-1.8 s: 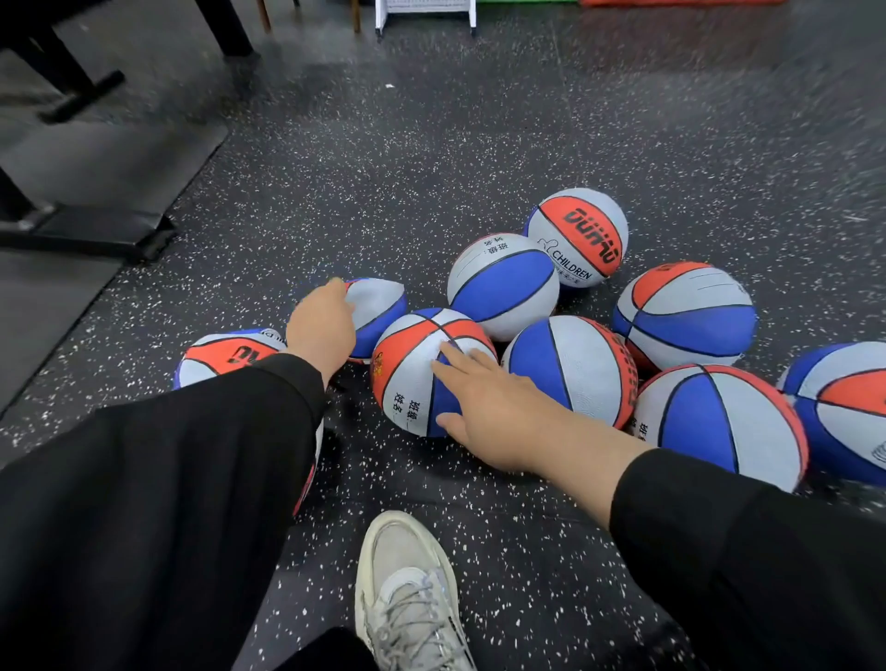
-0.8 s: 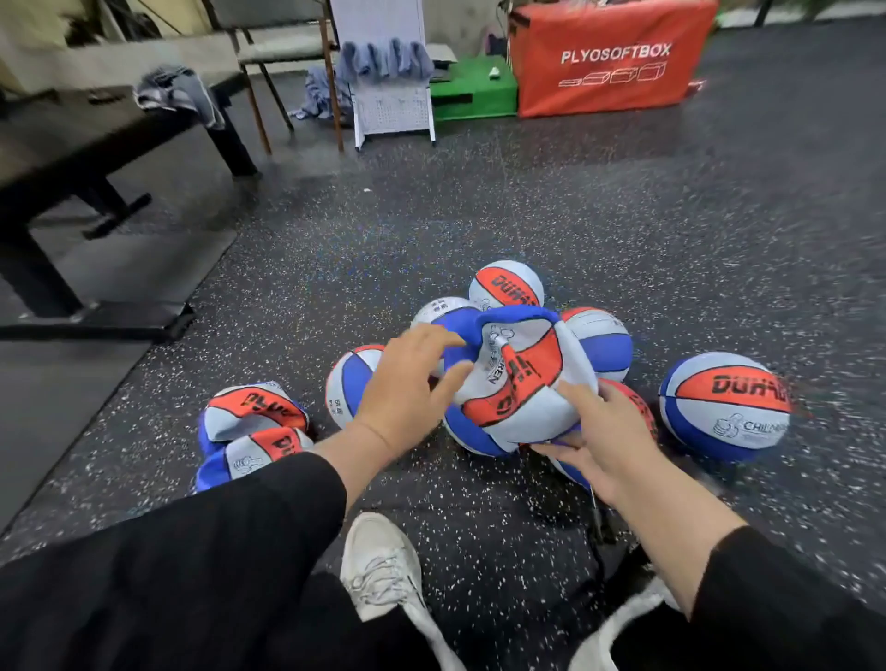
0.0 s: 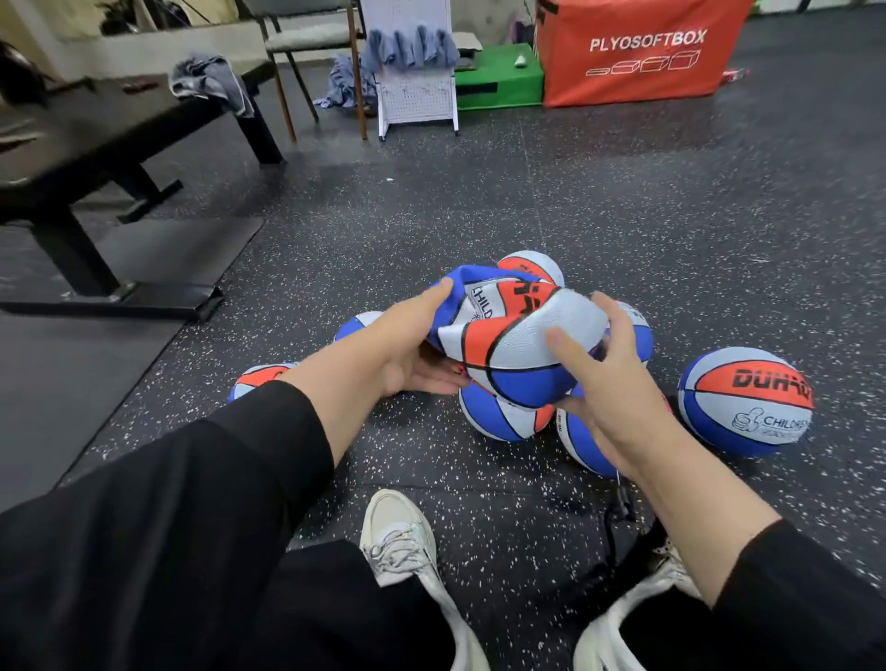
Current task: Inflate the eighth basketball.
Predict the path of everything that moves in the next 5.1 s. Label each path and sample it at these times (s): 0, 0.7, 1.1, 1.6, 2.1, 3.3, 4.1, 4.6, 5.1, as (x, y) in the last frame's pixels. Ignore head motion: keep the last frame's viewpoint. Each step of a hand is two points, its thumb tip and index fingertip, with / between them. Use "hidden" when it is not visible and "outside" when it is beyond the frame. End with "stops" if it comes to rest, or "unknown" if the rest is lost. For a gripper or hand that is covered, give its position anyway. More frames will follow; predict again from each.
red, white and blue basketball: (515, 336) (529, 296) (526, 291) (520, 299) (521, 319) (528, 495) (526, 498) (525, 497) (517, 487)
black air pump with hose: (644, 551) (644, 551) (644, 551) (644, 551) (644, 551) (639, 548) (683, 510) stops
left hand: (457, 279)/(473, 329) (503, 307)/(472, 237) (523, 304)/(469, 224) (508, 304)/(490, 242) (530, 339)/(504, 281) (555, 502)/(523, 463) (544, 515)/(510, 466) (542, 515)/(508, 465) (545, 520)/(520, 463)
right hand: (550, 322)/(585, 292) (620, 275)/(558, 295) (577, 261)/(572, 264) (562, 301)/(536, 312) (542, 285)/(536, 269) (594, 505)/(620, 496) (567, 462)/(566, 464) (564, 462)/(564, 466) (552, 476)/(565, 474)

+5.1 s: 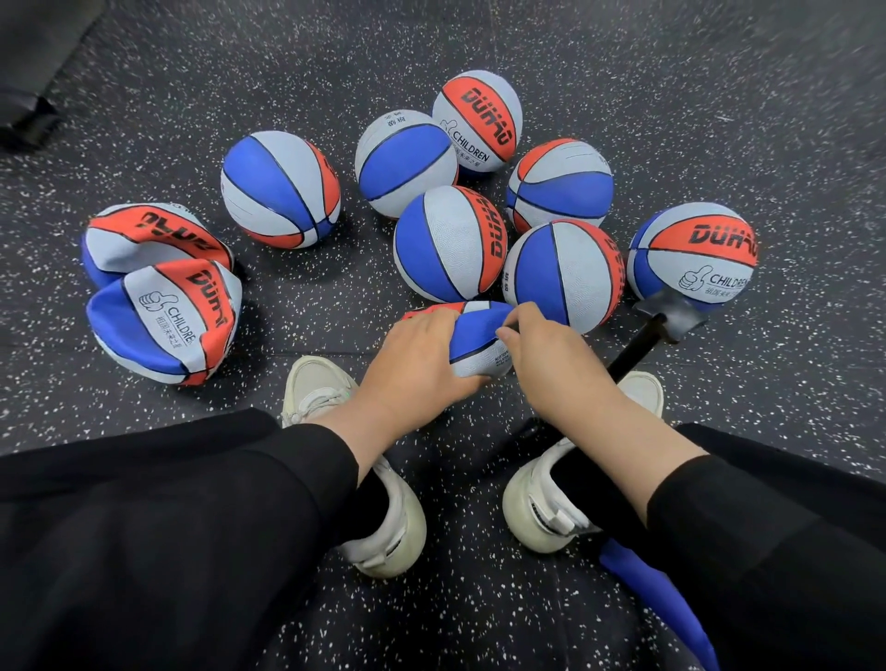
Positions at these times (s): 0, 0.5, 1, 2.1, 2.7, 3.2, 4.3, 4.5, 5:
red, white and blue basketball: (460, 343) (448, 328) (445, 330) (467, 367) stops
black air pump with hose: (623, 362) (629, 355) (622, 362) (605, 400) (608, 386) (581, 395) (579, 403) (591, 392) (588, 387)
left hand: (488, 375)/(464, 318) (494, 352)/(460, 304) (490, 364)/(460, 331) (497, 381)/(452, 309) (495, 382)/(452, 305) (490, 380)/(449, 303) stops
right hand: (500, 329)/(513, 328) (525, 309)/(527, 306) (509, 320)/(516, 315) (589, 309)/(636, 351) (602, 296)/(614, 300) (575, 306)/(597, 323) (554, 339)/(603, 362) (568, 314)/(620, 331) (582, 288)/(610, 299)

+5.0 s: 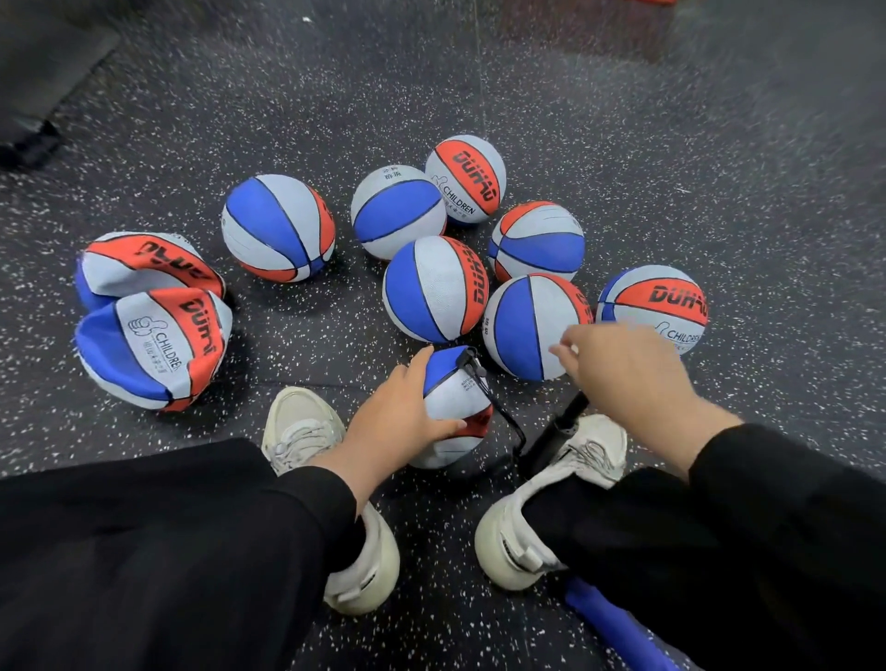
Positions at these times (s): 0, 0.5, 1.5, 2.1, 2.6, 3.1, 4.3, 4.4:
black air pump with hose: (556, 432) (552, 440) (534, 457) (532, 460) (535, 460) (546, 447) (554, 430) (553, 441)
right hand: (553, 340)/(578, 351) (549, 358)/(575, 376) (532, 397)/(553, 416) (530, 403)/(550, 420) (535, 392)/(552, 415) (534, 358)/(568, 384) (555, 337)/(569, 351) (559, 356)/(567, 369)

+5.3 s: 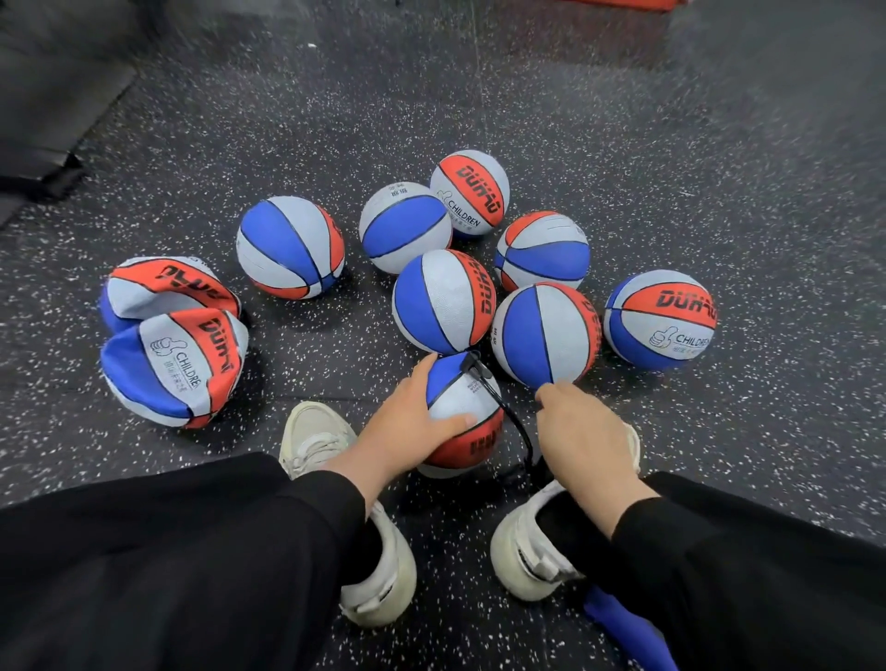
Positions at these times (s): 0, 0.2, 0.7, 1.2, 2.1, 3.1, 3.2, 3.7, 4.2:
black air pump with hose: (541, 470) (556, 455) (539, 469) (549, 466) (552, 457) (550, 461) (542, 471) (559, 449) (560, 443)
left hand: (473, 417)/(435, 350) (474, 419)/(433, 352) (472, 417)/(434, 350) (474, 417)/(435, 352) (472, 415)/(430, 353) (473, 412)/(430, 352) (473, 413)/(430, 353) (467, 402)/(429, 351) (443, 374)/(441, 393)
right hand: (552, 413)/(550, 416) (567, 390)/(563, 386) (550, 423)/(548, 428) (569, 418)/(567, 420) (563, 394)/(557, 385) (545, 389)/(564, 390) (533, 404)/(550, 414) (569, 359)/(574, 359) (572, 362)/(561, 341)

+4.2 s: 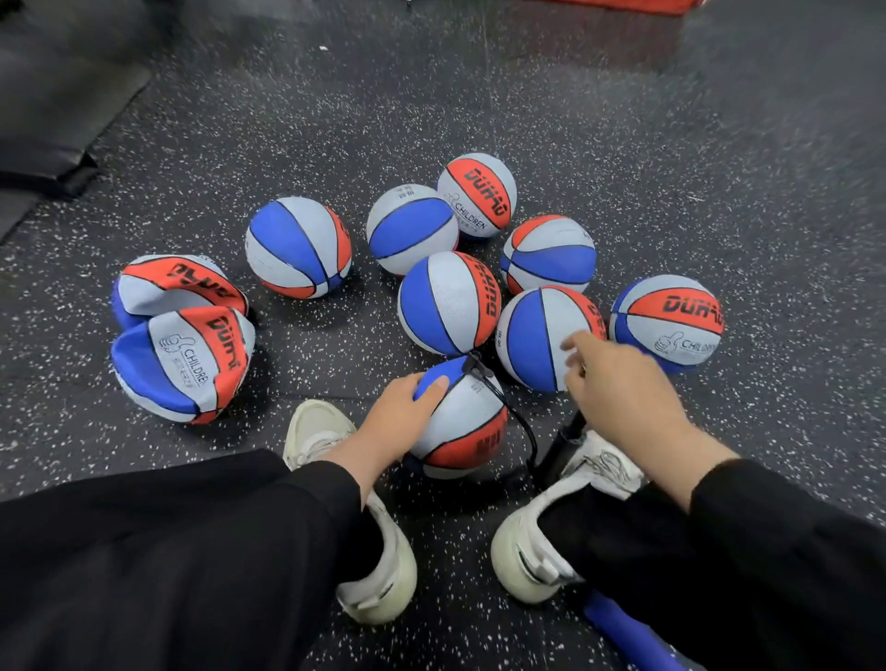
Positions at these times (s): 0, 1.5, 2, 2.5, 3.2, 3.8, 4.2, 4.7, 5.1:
black air pump with hose: (562, 447) (560, 449) (553, 461) (545, 469) (540, 469) (551, 467) (558, 451) (546, 473) (551, 467)
left hand: (446, 376)/(444, 395) (444, 377)/(416, 406) (444, 379)/(431, 408) (449, 382)/(441, 406) (456, 392)/(420, 373) (452, 392)/(407, 367) (454, 395)/(406, 361) stops
right hand: (575, 366)/(565, 345) (541, 360)/(569, 373) (539, 393)/(573, 421) (533, 397)/(565, 426) (537, 401)/(549, 428) (570, 400)/(561, 394) (566, 355)/(559, 333) (552, 410)/(548, 403) (578, 399)/(568, 392)

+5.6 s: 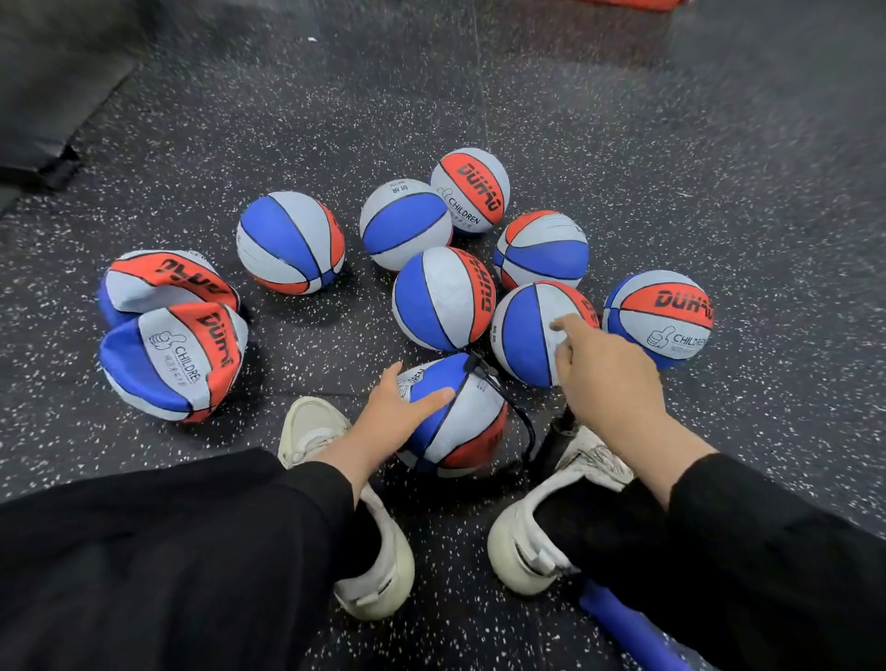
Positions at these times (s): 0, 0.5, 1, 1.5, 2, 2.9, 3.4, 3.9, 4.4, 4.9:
black air pump with hose: (555, 443) (549, 453) (537, 469) (531, 469) (551, 453) (541, 468) (563, 439) (548, 461) (560, 446) (562, 442)
left hand: (454, 391)/(400, 361) (458, 399)/(403, 364) (457, 405)/(404, 363) (461, 416)/(410, 366) (435, 373)/(404, 359) (463, 408)/(429, 349) stops
right hand: (569, 342)/(559, 319) (558, 378)/(545, 358) (556, 418)/(543, 403) (559, 424)/(544, 412) (578, 374)/(565, 360) (560, 428)/(547, 414) (544, 343)/(574, 358) (538, 400)/(560, 424) (546, 358)/(567, 362) (566, 355)/(577, 370)

